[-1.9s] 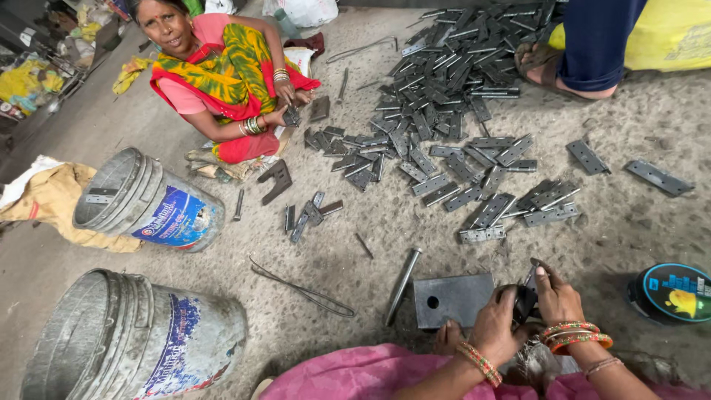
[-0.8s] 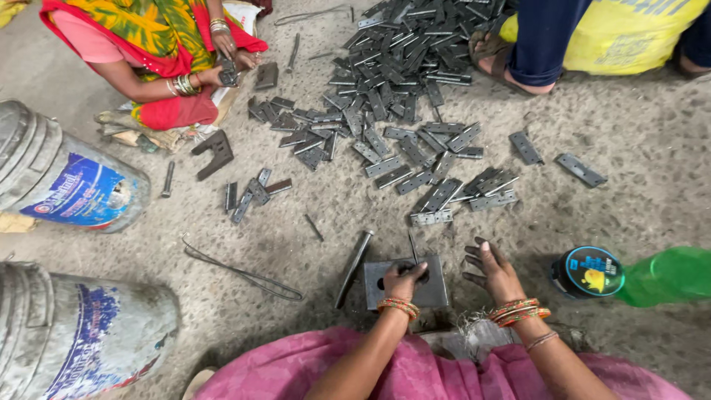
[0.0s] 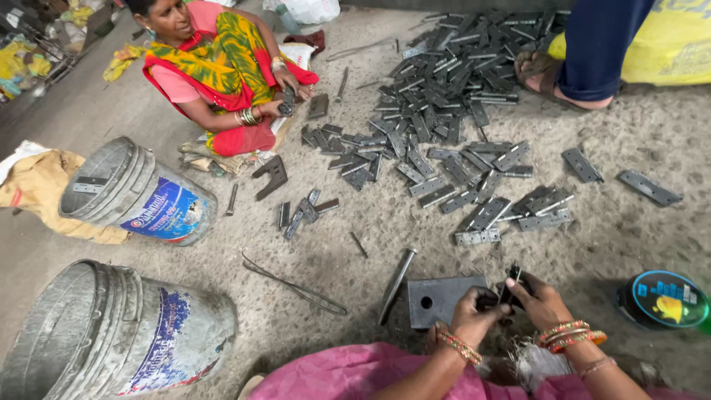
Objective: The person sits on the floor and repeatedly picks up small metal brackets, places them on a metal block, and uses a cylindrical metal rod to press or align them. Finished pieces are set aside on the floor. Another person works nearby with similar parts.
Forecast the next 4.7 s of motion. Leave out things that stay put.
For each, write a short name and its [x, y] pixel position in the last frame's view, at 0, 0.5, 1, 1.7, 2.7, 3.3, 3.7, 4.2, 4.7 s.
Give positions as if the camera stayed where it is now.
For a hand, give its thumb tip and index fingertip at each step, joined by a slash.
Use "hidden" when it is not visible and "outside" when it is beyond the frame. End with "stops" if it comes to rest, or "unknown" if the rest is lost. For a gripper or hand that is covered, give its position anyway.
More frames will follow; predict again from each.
cylindrical metal rod with bolt head: [396, 287] [396, 287] [396, 287] [398, 285] [391, 279] [412, 266] [427, 297] [421, 294] [434, 306]
metal hinge: [509, 287] [513, 297] [502, 293] [460, 292] [455, 303] [457, 306] [460, 307] [458, 302] [491, 312]
left hand: [507, 307]/[495, 297] [497, 320]/[495, 284] [499, 306]/[496, 286] [397, 316]/[393, 305] [403, 292]/[399, 288] [413, 290]/[406, 290] [425, 316]/[417, 318] [423, 307]/[416, 306] [432, 313]/[422, 312]
right hand: [510, 283]/[513, 276] [517, 286]/[522, 282] [506, 295]/[509, 284] [459, 301]/[462, 275] [461, 311]/[468, 305] [467, 315]/[472, 308] [470, 315]/[472, 306] [461, 318]/[471, 302] [488, 320]/[508, 310]

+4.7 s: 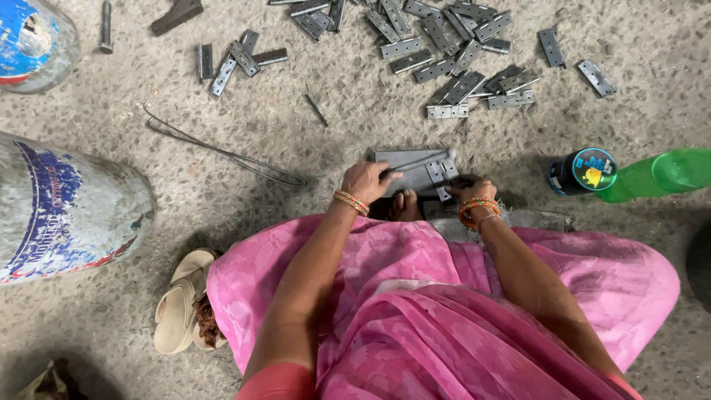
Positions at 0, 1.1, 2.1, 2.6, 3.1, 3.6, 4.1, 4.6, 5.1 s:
cylindrical metal rod with bolt head: [420, 163] [398, 168] [420, 146] [447, 179] [392, 147] [366, 152] [360, 143] [359, 140] [356, 135]
metal hinge: [442, 178] [445, 172] [443, 175] [443, 177] [442, 169] [673, 171] hidden hidden hidden
left hand: [400, 175]/[386, 175] [388, 176]/[377, 178] [404, 163]/[396, 160] [422, 195]/[422, 182] [384, 159]/[377, 162] [359, 168]/[352, 166] [369, 161]/[362, 158] [345, 150]/[354, 130] [329, 99]/[325, 91]
right hand: [440, 184]/[456, 176] [440, 183]/[462, 172] [426, 168]/[433, 160] [438, 173]/[441, 165] [435, 166]/[443, 161] [648, 171]/[671, 156] outside [354, 187]/[344, 151] [351, 61]/[351, 12]

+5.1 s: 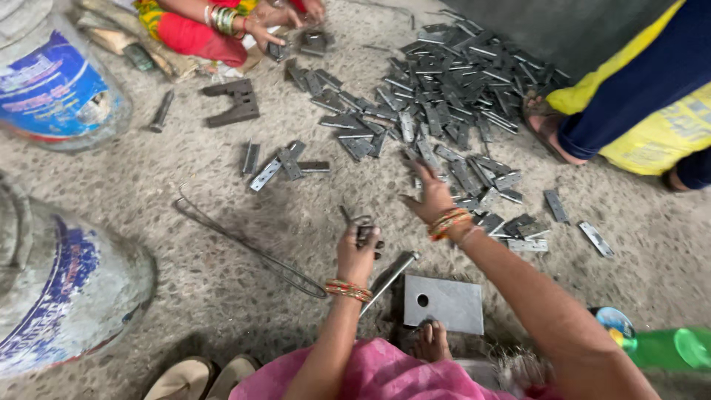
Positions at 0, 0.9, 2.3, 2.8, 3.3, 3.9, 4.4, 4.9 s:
bunch of dark metal hinges: hidden hidden [444, 252] [432, 276] [431, 260] [424, 282] [430, 267] [423, 275]
left hand: [377, 233]/[372, 224] [404, 257]/[401, 254] [407, 266]/[397, 253] [428, 302]/[411, 281] [443, 281]/[428, 282] [431, 285]/[415, 302] [429, 278]/[418, 283] [421, 292]/[409, 300]

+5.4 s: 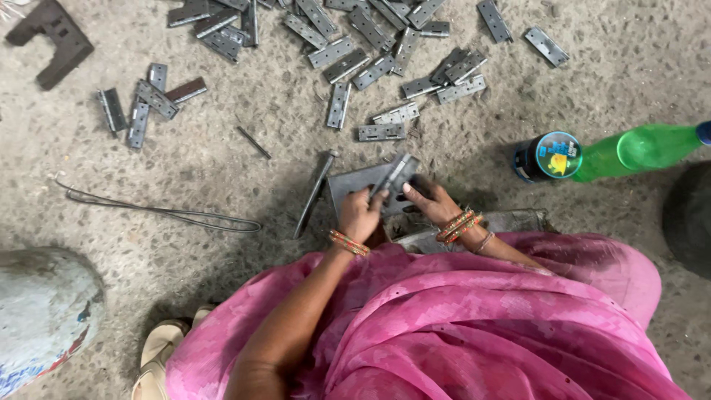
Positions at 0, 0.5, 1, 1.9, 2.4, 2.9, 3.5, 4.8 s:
bunch of dark metal hinges: [394, 180] [413, 182] [400, 198] [439, 129] [431, 132] [420, 144] [412, 153] [402, 161]
metal hinge: [381, 132] [381, 132] [381, 132] [382, 120] [359, 122] [349, 161] [381, 155] [402, 167]
left hand: [385, 190]/[377, 196] [397, 199]/[389, 199] [385, 200]/[389, 213] [367, 126]/[367, 106] [354, 126]/[341, 118] [341, 166]/[331, 158] [372, 172]/[362, 165] [381, 183]/[376, 174]
right hand: [408, 189]/[405, 185] [413, 180]/[408, 183] [406, 191]/[401, 193] [435, 117]/[433, 117] [422, 125]/[418, 118] [412, 146]/[409, 133] [394, 155]/[400, 164] [391, 164]/[397, 167]

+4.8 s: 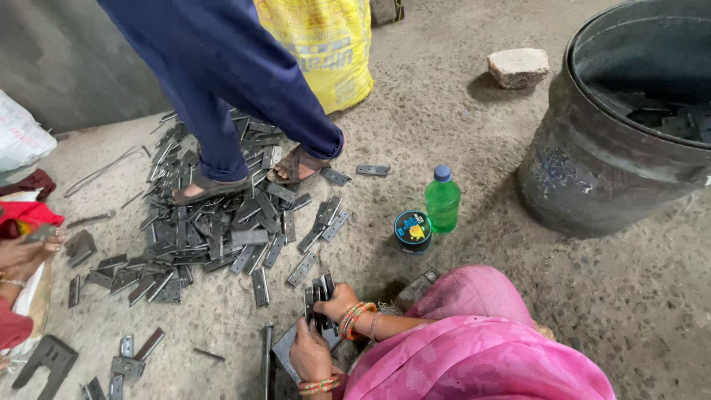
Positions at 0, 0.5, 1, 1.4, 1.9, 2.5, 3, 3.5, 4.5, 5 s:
bunch of dark metal hinges: [322, 298] [330, 303] [330, 322] [339, 301] [370, 251] [400, 231] [395, 234] [380, 228] [372, 217] [366, 228]
metal hinge: [310, 304] [313, 318] [313, 336] hidden hidden hidden hidden hidden hidden hidden
metal hinge: [302, 269] [302, 269] [302, 269] [302, 269] [302, 269] [312, 258] [316, 259] [308, 269] [275, 282] [296, 301]
left hand: [314, 325]/[306, 320] [324, 326]/[321, 331] [324, 346]/[329, 338] [335, 322]/[327, 323] [337, 317]/[331, 312] [320, 271]/[315, 260] [318, 265]/[317, 259] [311, 273]/[313, 263] [288, 291]/[281, 287] [297, 299]/[288, 299]
right hand: [316, 306]/[324, 304] [326, 315]/[326, 309] [329, 325]/[318, 310] [328, 296]/[336, 300] [361, 247]/[359, 237] [393, 221]/[396, 210] [388, 226]/[389, 214] [375, 217]/[376, 215] [367, 207]/[368, 213] [362, 218]/[363, 220]

